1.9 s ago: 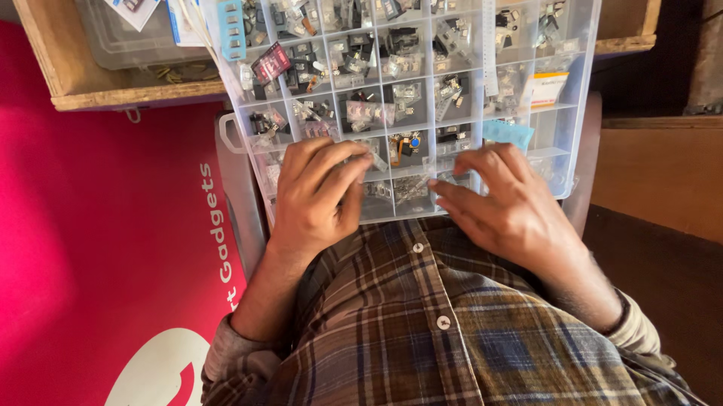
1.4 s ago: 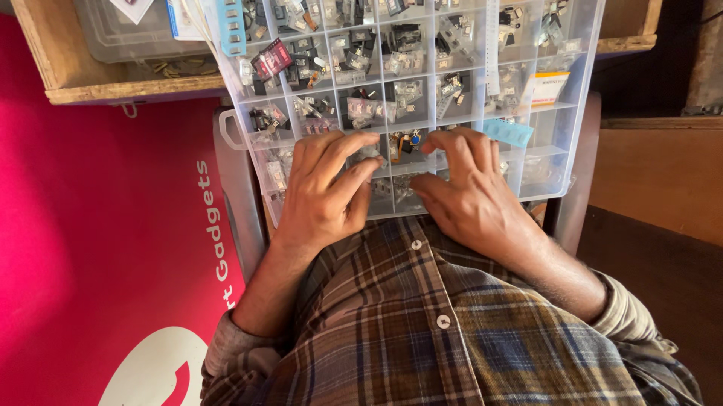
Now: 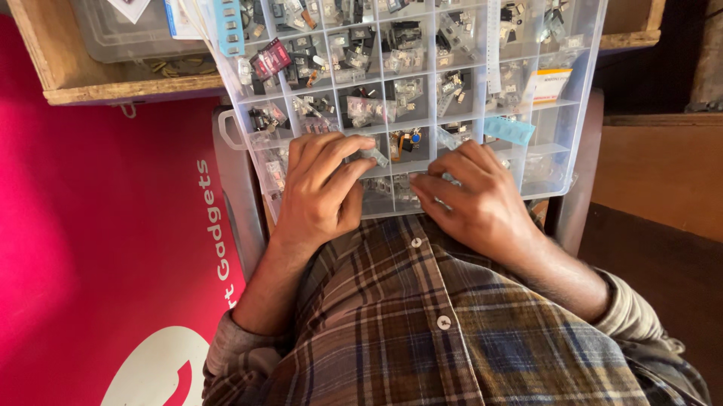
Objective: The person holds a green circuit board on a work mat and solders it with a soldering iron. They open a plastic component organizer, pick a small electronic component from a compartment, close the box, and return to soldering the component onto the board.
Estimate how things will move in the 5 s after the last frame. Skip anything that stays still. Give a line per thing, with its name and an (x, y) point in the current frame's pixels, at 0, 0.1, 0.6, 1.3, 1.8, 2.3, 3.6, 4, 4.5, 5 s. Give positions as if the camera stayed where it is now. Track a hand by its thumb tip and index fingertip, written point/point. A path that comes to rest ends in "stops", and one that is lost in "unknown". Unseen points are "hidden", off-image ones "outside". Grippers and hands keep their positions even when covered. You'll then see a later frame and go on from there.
left hand: (353, 176)/(366, 164) (353, 176)/(367, 164) (353, 176)/(368, 162) (329, 167)/(344, 156) (331, 166)/(346, 153) (336, 166)/(351, 154) (384, 181)/(381, 166) (311, 163)/(307, 152) (363, 185)/(348, 170) (415, 202)/(409, 180)
right hand: (420, 195)/(419, 183) (426, 194)/(425, 182) (447, 187)/(453, 181) (426, 198)/(432, 187) (414, 188)/(428, 189) (412, 181)/(429, 187) (434, 187)/(436, 176) (454, 189)/(444, 185) (521, 163)/(505, 163) (444, 202)/(460, 193)

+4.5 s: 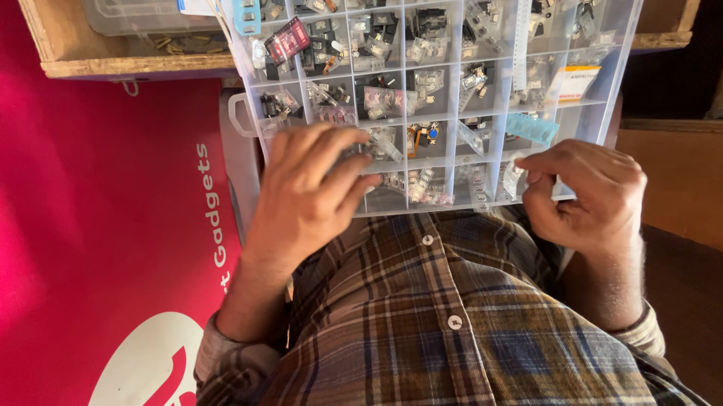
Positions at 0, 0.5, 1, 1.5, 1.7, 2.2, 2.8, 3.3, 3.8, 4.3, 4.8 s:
short clear strip of packaged connectors: hidden hidden hidden hidden (425, 192) (424, 184) (472, 208) (473, 208) (447, 196) (465, 172) (469, 139)
left hand: (379, 180)/(364, 164) (428, 200)/(423, 177) (430, 204)/(422, 196) (415, 206)/(405, 198) (413, 204)/(404, 195) (411, 187)/(400, 182) (414, 188)/(405, 182) (437, 209)/(420, 179) (449, 212)/(452, 176) (452, 192)/(449, 165) (448, 162)/(453, 142)
right hand: (539, 165)/(523, 165) (458, 200)/(473, 193) (471, 182)/(467, 174) (440, 202)/(441, 188) (437, 199)/(445, 190) (440, 198)/(434, 191) (484, 197)/(475, 194) (486, 196)/(486, 193) (473, 205)/(495, 182) (482, 180)/(490, 161) (484, 142)/(495, 128)

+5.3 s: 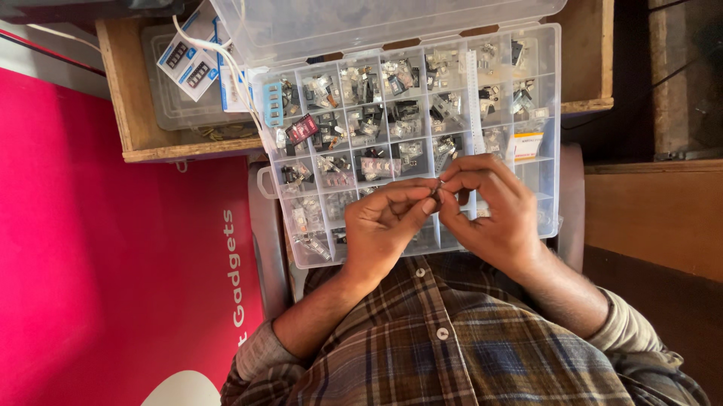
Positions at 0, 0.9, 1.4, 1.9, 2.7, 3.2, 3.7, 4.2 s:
short clear strip of packaged connectors: (436, 193) (431, 185) (435, 187) (431, 186) (426, 184) (433, 194) (443, 207) hidden
tiny silver connector: hidden hidden hidden hidden hidden hidden (490, 199) (567, 184)
left hand: (425, 206)/(427, 192) (422, 199)/(424, 186) (425, 202)/(426, 190) (421, 198)/(422, 185) (413, 194)/(420, 177) (438, 210)/(444, 185) (441, 230)/(439, 211) (314, 119)/(285, 88)
right hand: (442, 192)/(450, 184) (437, 188)/(447, 179) (442, 181)/(452, 176) (434, 195)/(444, 182) (434, 207)/(430, 194) (489, 160)/(426, 155) (541, 144)/(460, 150) (647, 138)/(565, 134)

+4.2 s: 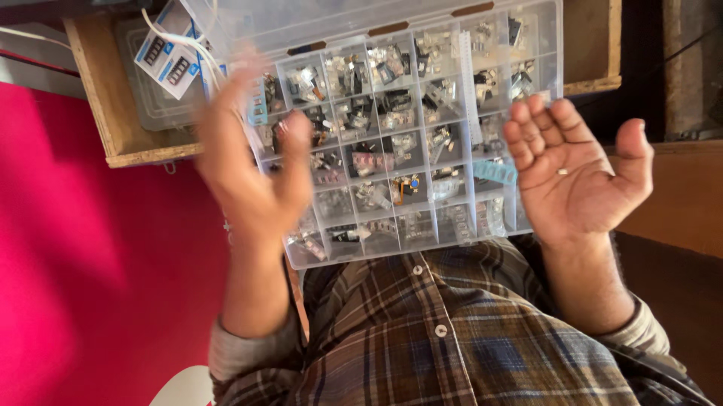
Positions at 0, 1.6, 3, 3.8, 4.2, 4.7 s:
clear plastic component organizer box: (404, 135) (404, 113) (413, 63) (401, 59) (405, 40) outside
left hand: (297, 121)/(265, 90) (262, 227)/(218, 174) (272, 175)/(241, 100) (284, 170)/(237, 96) (288, 150)/(243, 80) (310, 44)/outside

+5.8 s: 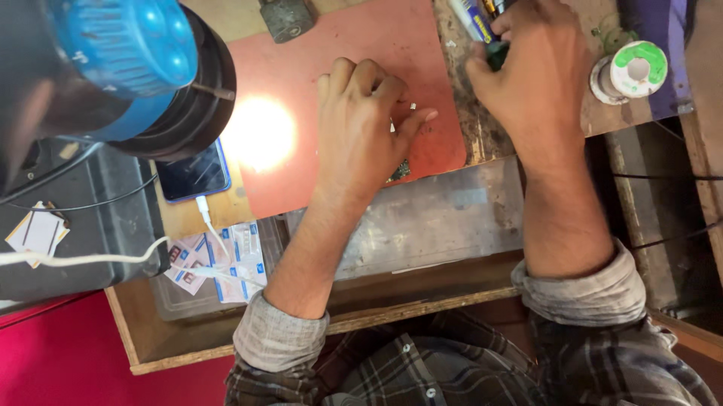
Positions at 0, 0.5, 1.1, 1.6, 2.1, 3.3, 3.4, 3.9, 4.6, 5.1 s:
tiny silver connector: (413, 106) hidden hidden hidden (436, 138) (440, 143) stops
flux syringe with green plunger: (480, 23) (510, 18) (549, 58) (568, 69) (541, 96) (532, 103) (537, 101) (546, 95) stops
left hand: (429, 110)/(406, 99) (407, 122)/(416, 116) (423, 124)/(417, 119) (430, 122)/(423, 119) (407, 156)/(425, 139) (412, 164)/(429, 148) (412, 165)/(428, 150) (416, 164)/(436, 141) stops
right hand: (484, 44)/(508, 27) (515, 31)/(545, 23) (677, 54)/(550, 56) (704, 51)/(552, 80) (686, 76)/(538, 121) (660, 70)/(529, 128) (659, 71)/(531, 125) (678, 74)/(537, 120) stops

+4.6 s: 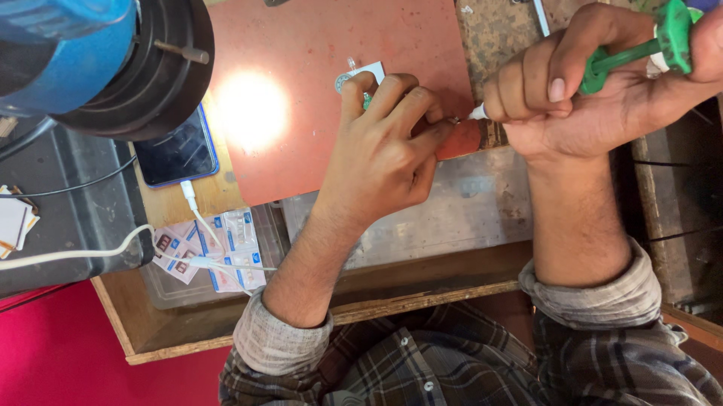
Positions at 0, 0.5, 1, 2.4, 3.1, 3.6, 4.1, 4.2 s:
tiny silver connector: (456, 121) (456, 120) (456, 121) hidden (437, 133) stops
flux syringe with green plunger: (576, 74) (574, 75) (578, 76) (460, 80) (489, 18) stops
left hand: (428, 147)/(448, 127) (428, 148)/(448, 127) (431, 148)/(448, 128) (418, 155)/(437, 139) (392, 141)/(402, 139) (384, 142)/(394, 136) (410, 134)/(407, 102) (418, 132)/(407, 95)
right hand: outside/(569, 101) outside/(566, 103) outside/(571, 102) (438, 116)/(443, 87) (666, 63)/(662, 46) (560, 4)/(564, 4) (538, 8)/(546, 14) (538, 8)/(546, 14)

